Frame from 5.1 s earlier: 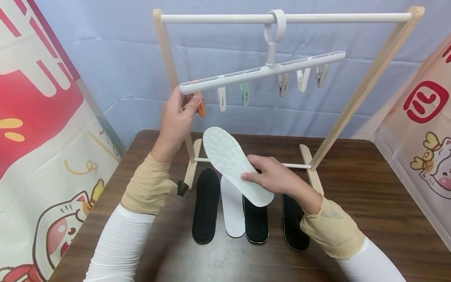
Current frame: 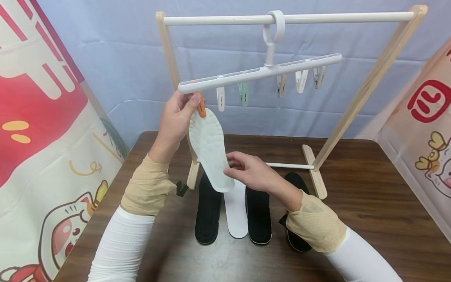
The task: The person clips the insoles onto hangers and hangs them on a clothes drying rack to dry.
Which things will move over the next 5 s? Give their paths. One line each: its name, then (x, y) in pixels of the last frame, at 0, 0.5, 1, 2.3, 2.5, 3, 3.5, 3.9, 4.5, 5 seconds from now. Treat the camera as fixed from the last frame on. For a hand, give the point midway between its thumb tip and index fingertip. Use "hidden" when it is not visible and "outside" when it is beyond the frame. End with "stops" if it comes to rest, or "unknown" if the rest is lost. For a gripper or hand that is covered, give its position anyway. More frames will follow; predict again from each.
black insole: (295, 239) (295, 239) (295, 239) (295, 239) (295, 239) (295, 239) (295, 239) (295, 239) (296, 213) (297, 213)
left hand: (207, 93) (207, 91) (206, 91) (207, 95) (207, 95) (207, 97) (200, 97) (195, 103) (190, 111) (201, 119)
right hand: (228, 165) (236, 165) (245, 166) (273, 176) (277, 180) (291, 190) (300, 195) (308, 197) (311, 200) (310, 205)

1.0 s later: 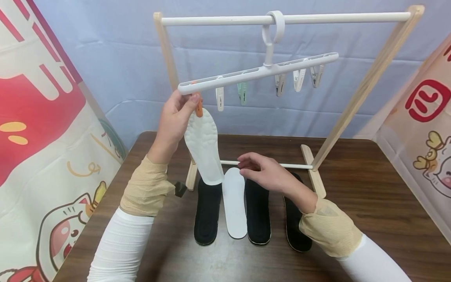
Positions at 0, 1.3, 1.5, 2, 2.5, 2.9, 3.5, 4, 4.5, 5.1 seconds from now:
left hand: (205, 91) (205, 95) (206, 96) (205, 97) (198, 97) (193, 103) (189, 112) (199, 119) (224, 123) (232, 111)
right hand: (243, 166) (272, 176) (276, 180) (289, 189) (299, 195) (307, 197) (310, 200) (309, 205) (306, 208) (305, 207)

